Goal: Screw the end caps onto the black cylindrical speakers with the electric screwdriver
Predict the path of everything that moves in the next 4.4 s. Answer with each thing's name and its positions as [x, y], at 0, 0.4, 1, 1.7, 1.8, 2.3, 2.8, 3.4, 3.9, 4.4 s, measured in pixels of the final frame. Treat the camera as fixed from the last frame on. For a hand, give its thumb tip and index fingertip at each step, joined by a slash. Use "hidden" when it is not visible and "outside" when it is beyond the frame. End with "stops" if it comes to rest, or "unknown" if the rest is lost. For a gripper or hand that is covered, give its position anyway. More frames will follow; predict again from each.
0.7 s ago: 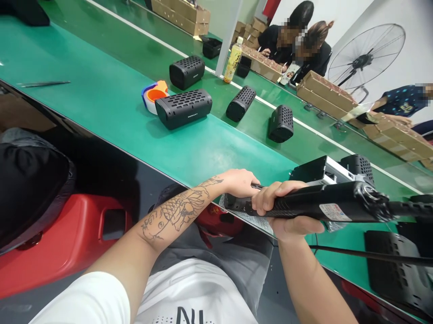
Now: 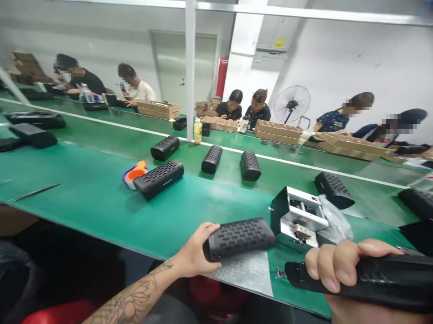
black electric screwdriver: [365, 277] outside [424, 259] [366, 237] [386, 258] [334, 274] [325, 274] [350, 225] [362, 229] [373, 271]
black cylindrical speaker: [240, 238] [283, 170] [293, 180] stops
black cylindrical speaker: [250, 166] [250, 166] [252, 162] [237, 241] [239, 252] stops
left hand: [218, 263]/[221, 223] [277, 182]/[261, 169] [264, 173]/[250, 161] [209, 257]/[228, 232] [209, 264]/[232, 242] [212, 265]/[234, 243] [213, 264]/[235, 242] [220, 269]/[220, 228] [221, 268]/[217, 231] [225, 291]/[228, 272]
right hand: outside/[353, 248] outside/[390, 252] outside/[386, 235] [383, 243]/[344, 220] [423, 277]/[352, 232] [360, 299]/[306, 258] [342, 307]/[295, 261] [367, 225]/[336, 214] [393, 229]/[351, 215] [399, 275]/[366, 257]

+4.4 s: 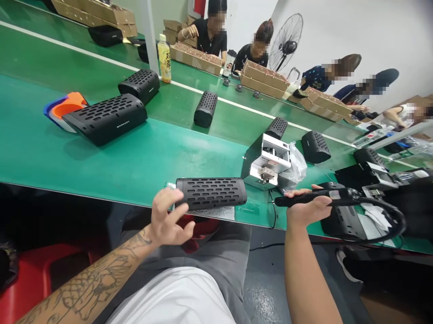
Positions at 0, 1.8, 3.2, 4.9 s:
black electric screwdriver: [315, 197] hidden [263, 192] hidden
left hand: [193, 223]/[193, 208] [246, 246]/[260, 240] [188, 191]/[197, 180] [183, 198]/[209, 204]

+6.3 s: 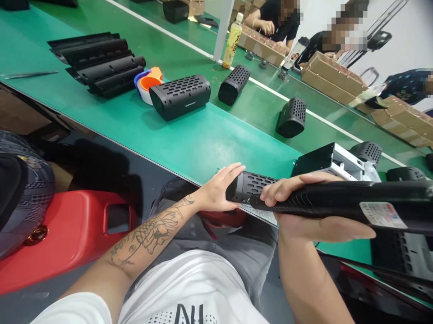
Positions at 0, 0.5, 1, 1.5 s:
black electric screwdriver: [345, 203] [328, 190] [321, 191] [328, 195]
black cylindrical speaker: [254, 189] [254, 190] [243, 188] [246, 188]
right hand: [389, 246]/[307, 180] [340, 224]/[281, 182] [315, 224]/[270, 180] [315, 219]/[276, 187]

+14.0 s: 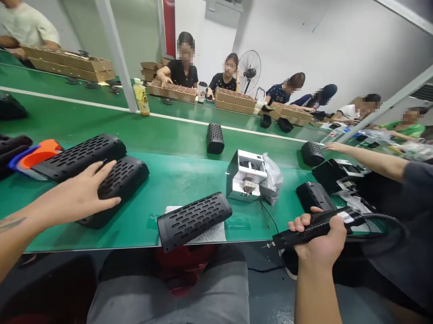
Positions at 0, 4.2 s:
black cylindrical speaker: [194, 221] [207, 224]
black cylindrical speaker: [115, 190] [107, 195]
left hand: [133, 186]/[125, 156] [207, 242]/[210, 206]

